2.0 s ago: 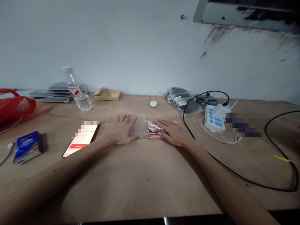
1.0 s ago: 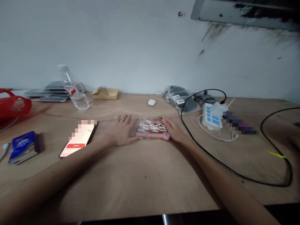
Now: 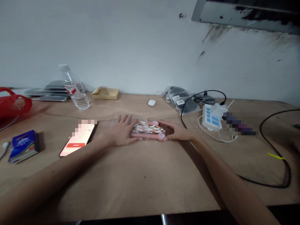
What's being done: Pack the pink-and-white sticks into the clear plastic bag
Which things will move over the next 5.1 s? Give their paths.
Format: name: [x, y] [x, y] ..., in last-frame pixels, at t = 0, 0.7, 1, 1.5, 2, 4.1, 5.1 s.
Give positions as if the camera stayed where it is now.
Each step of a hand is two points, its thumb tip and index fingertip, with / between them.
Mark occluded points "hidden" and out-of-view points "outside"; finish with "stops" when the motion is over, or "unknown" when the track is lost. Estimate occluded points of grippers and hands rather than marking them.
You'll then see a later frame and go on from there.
pink-and-white sticks (beaded jump rope bundle): [148, 131] [141, 130] [138, 130] [135, 130] [135, 130] [139, 133] [141, 130]
clear plastic bag: [130, 129] [131, 129] [132, 128] [132, 129] [132, 130] [138, 134] [142, 131]
right hand: [163, 140]/[155, 121] [152, 138]/[149, 122] [146, 138]/[144, 123] [148, 132]/[153, 117] [149, 132]/[152, 119] [152, 125]/[150, 119] unknown

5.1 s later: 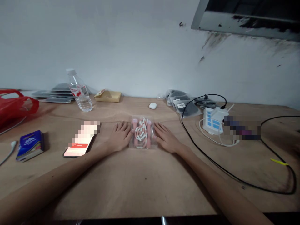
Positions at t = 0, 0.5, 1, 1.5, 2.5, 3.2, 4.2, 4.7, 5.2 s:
clear plastic bag: [142, 133] [143, 133] [143, 133] [143, 133] [142, 134] [142, 137] [134, 134] stops
left hand: [132, 131]/[132, 127] [134, 134]/[132, 125] [134, 134]/[132, 125] [134, 134]/[132, 126] [138, 141]/[132, 127] [136, 141]/[135, 134] [143, 146]/[141, 126] stops

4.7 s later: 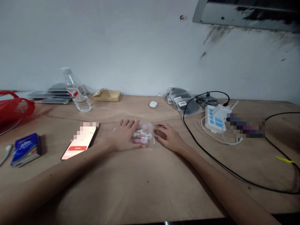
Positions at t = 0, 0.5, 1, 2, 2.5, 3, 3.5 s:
pink-and-white sticks (beaded jump rope bundle): [139, 136] [139, 135] [139, 135] [147, 134] [158, 131] [161, 129] [163, 127]
clear plastic bag: [135, 135] [135, 135] [135, 135] [134, 134] [132, 132] [131, 130] [131, 116]
left hand: [145, 146]/[140, 126] [145, 146]/[142, 126] [144, 147]/[142, 126] [143, 145]/[139, 124] [143, 143]/[137, 122] [138, 141]/[138, 124] [133, 127]/[133, 127]
right hand: [156, 135]/[153, 132] [151, 139]/[148, 133] [155, 135]/[152, 136] [153, 141]/[148, 126] [161, 138]/[158, 125] [158, 135]/[157, 123] [162, 132]/[163, 122]

